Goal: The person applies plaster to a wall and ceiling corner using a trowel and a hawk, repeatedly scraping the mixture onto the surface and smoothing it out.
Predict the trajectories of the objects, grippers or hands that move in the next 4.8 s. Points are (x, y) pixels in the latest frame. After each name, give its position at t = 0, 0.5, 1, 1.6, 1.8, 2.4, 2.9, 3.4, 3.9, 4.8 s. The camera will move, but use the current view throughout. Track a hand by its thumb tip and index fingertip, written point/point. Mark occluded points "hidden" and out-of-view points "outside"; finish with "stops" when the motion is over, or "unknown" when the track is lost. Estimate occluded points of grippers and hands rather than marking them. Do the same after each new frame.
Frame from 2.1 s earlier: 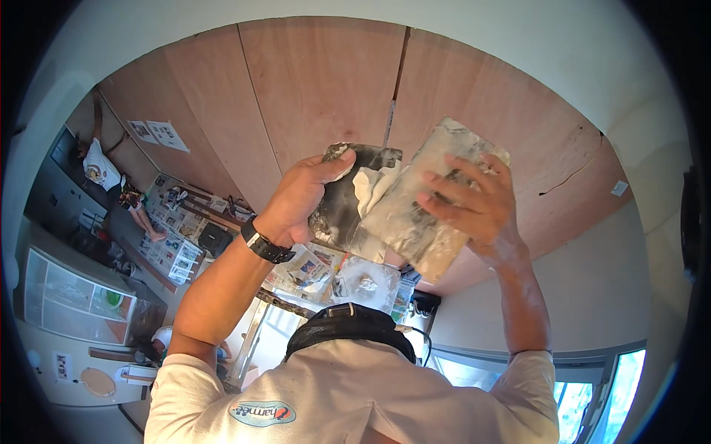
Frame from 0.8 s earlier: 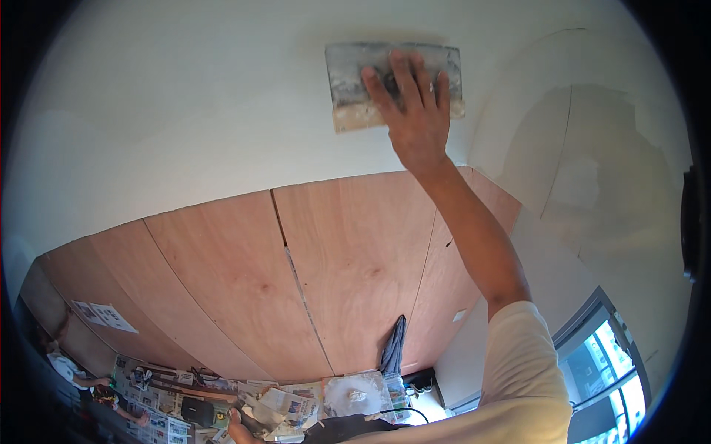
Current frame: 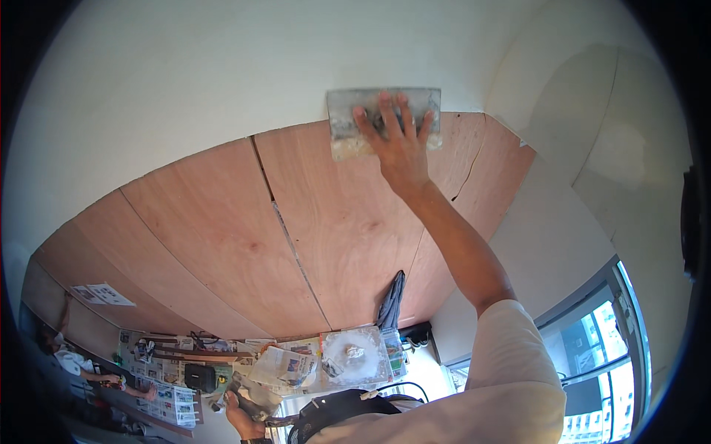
wide plaster scraper with wooden grip: (384, 121) (406, 50) (398, 61) (353, 207) (336, 292) (304, 330) (429, 97) outside (383, 145) (416, 136)
dark metal plaster hawk blade: (253, 396) (252, 396) (252, 396) (256, 386) (253, 332) (238, 303) (268, 374) (269, 386) stops
left hand: (228, 391)/(237, 385) (227, 390)/(235, 383) (227, 393)/(234, 387) (222, 376)/(233, 366) (218, 317)/(235, 315) (201, 271)/(223, 280) (235, 365)/(242, 363) (239, 382)/(253, 381) stops
right hand: (392, 139)/(357, 111) (418, 71)/(389, 32) (396, 79)/(369, 44) (383, 223)/(354, 203) (361, 285)/(329, 291) (326, 334)/(303, 340) (415, 150)/(418, 104) (398, 14)/outside (390, 160)/(351, 138) (426, 149)/(388, 128)

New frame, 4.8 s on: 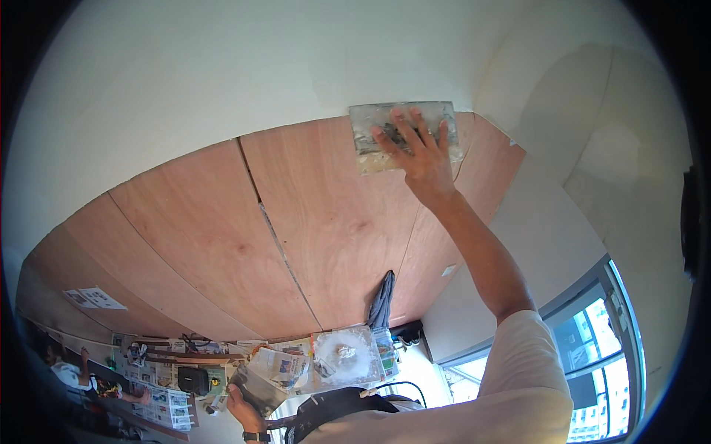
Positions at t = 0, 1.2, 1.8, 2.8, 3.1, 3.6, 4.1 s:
wide plaster scraper with wooden grip: (404, 135) (364, 312) (354, 268) (339, 80) (319, 11) (331, 89) (335, 74)
dark metal plaster hawk blade: (257, 390) (276, 334) (241, 310) (260, 382) (255, 376) (261, 383) (259, 377)
left hand: (229, 385)/(241, 383) (244, 328)/(265, 317) (200, 314)/(217, 293) (250, 384)/(245, 377) (249, 389)/(249, 383) stops
right hand: (415, 149)/(376, 128) (351, 328)/(332, 300) (360, 296)/(347, 274) (358, 113)/(340, 71) (325, 40)/(263, 16) (334, 111)/(290, 89) (336, 101)/(288, 70)

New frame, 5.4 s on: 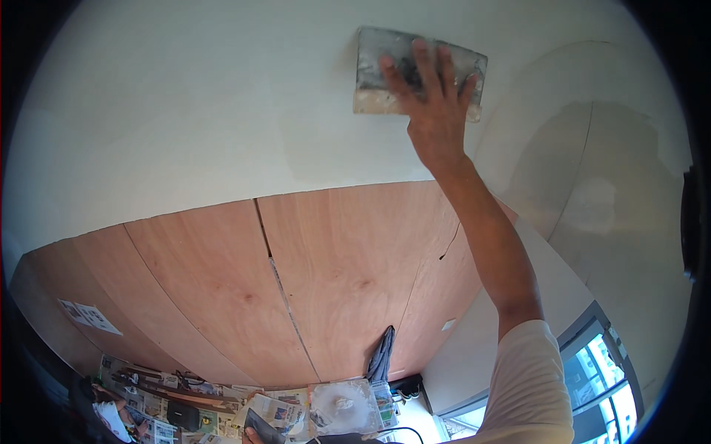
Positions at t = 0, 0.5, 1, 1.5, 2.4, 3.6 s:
wide plaster scraper with wooden grip: (419, 75) (404, 212) (353, 313) (340, 367) (367, 306) (413, 197)
dark metal plaster hawk blade: (264, 427) (263, 428) (280, 409) (286, 394) (297, 381) (263, 433)
left hand: (251, 430)/(252, 427) (251, 430)/(249, 428) (247, 399)/(264, 391) (249, 379)/(268, 367) (300, 397)/(293, 374) (245, 427)/(252, 428)
right hand: (425, 101)/(383, 66) (408, 228)/(377, 207) (354, 339)/(347, 319) (360, 376)/(327, 369) (387, 308)/(376, 279) (414, 211)/(387, 189)

